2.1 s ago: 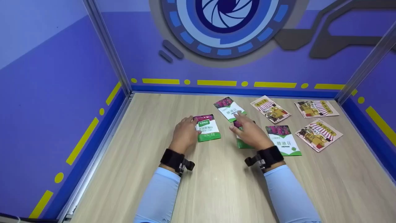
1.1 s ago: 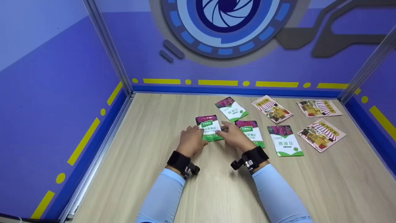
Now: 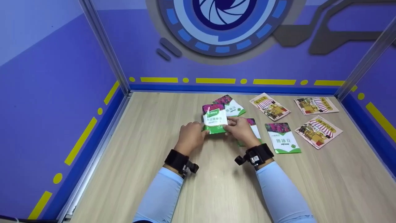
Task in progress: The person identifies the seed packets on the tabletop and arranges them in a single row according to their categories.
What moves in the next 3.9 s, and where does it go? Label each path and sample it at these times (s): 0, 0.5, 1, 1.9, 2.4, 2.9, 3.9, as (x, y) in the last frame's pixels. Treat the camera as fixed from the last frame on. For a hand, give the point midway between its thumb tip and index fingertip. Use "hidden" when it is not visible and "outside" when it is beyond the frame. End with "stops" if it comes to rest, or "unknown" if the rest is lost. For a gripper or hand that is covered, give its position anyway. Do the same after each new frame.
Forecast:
green impatiens seed packet: (215, 118) (215, 109) (218, 108) (222, 107) (223, 106) (223, 106) (218, 105)
left hand: (209, 131) (209, 119) (211, 118) (213, 118) (214, 117) (213, 117) (208, 116)
right hand: (226, 124) (228, 118) (230, 120) (236, 118) stops

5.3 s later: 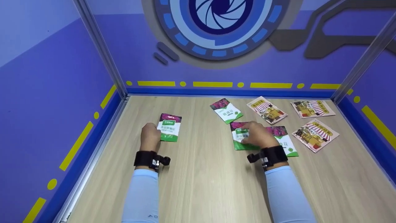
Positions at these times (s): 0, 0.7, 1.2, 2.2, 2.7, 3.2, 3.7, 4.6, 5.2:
green impatiens seed packet: (169, 128) (167, 128) (161, 128) stops
green impatiens seed packet: (245, 136) (243, 144) (223, 143) (215, 138) (210, 135) (193, 131) (190, 130) (183, 129) (182, 129)
left hand: (162, 134) (175, 135) (169, 133) (209, 141) (208, 146) (189, 139) (189, 136) (190, 139) (189, 140)
right hand: (244, 138) (242, 148) (225, 146) (218, 141) (216, 139) (220, 140) (220, 140) (220, 140) (227, 128)

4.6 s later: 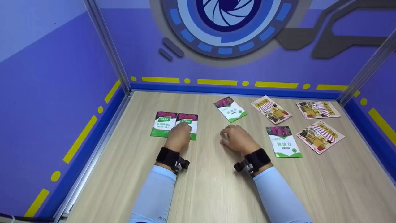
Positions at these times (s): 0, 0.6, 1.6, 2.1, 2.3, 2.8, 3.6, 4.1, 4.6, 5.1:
white and green flower seed packet: (230, 109) (230, 109) (230, 109) (229, 115) (224, 119) (216, 124) (212, 128) stops
left hand: (193, 136) (192, 137) (191, 132) (207, 134) (215, 136) (213, 140) (209, 141) stops
right hand: (223, 138) (230, 127) (235, 120) (235, 126) (232, 131) (221, 138) (219, 138) (216, 138) (215, 138) (217, 135)

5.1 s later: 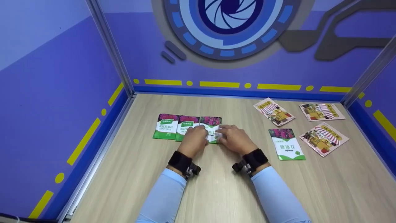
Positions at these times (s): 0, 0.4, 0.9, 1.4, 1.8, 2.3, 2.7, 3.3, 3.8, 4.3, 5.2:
white and green flower seed packet: (287, 144) (287, 144) (287, 145) (283, 143) (266, 139) (249, 131) (241, 132) (235, 132) stops
left hand: (209, 142) (210, 142) (223, 145) (226, 149) (223, 148) (220, 148) stops
right hand: (220, 137) (246, 131) (277, 138) (284, 145) (267, 140) (252, 134) (245, 137) (237, 136) (236, 136) (235, 135) (271, 122)

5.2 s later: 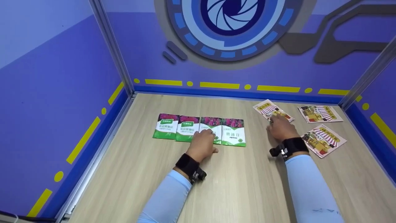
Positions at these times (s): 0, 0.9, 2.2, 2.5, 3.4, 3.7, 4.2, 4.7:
pink market-stall seed packet: (273, 113) (269, 129) (257, 132) stops
pink market-stall seed packet: (322, 141) (322, 141) (322, 141) (322, 141) (322, 141) (322, 140) (305, 137) (289, 135)
right hand: (271, 124) (263, 135) (252, 138) (252, 138) (269, 134) (307, 137) unknown

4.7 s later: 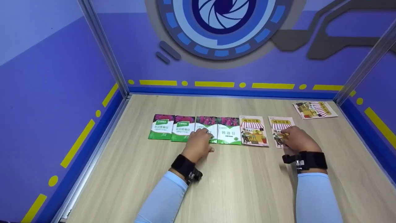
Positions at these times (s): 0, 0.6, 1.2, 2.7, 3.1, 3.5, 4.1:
pink market-stall seed packet: (315, 110) (315, 110) (315, 110) (314, 115) (321, 125) (317, 129) (305, 132)
right hand: (282, 139) (278, 138) (278, 138) (303, 127) (311, 135) (310, 139) (303, 140)

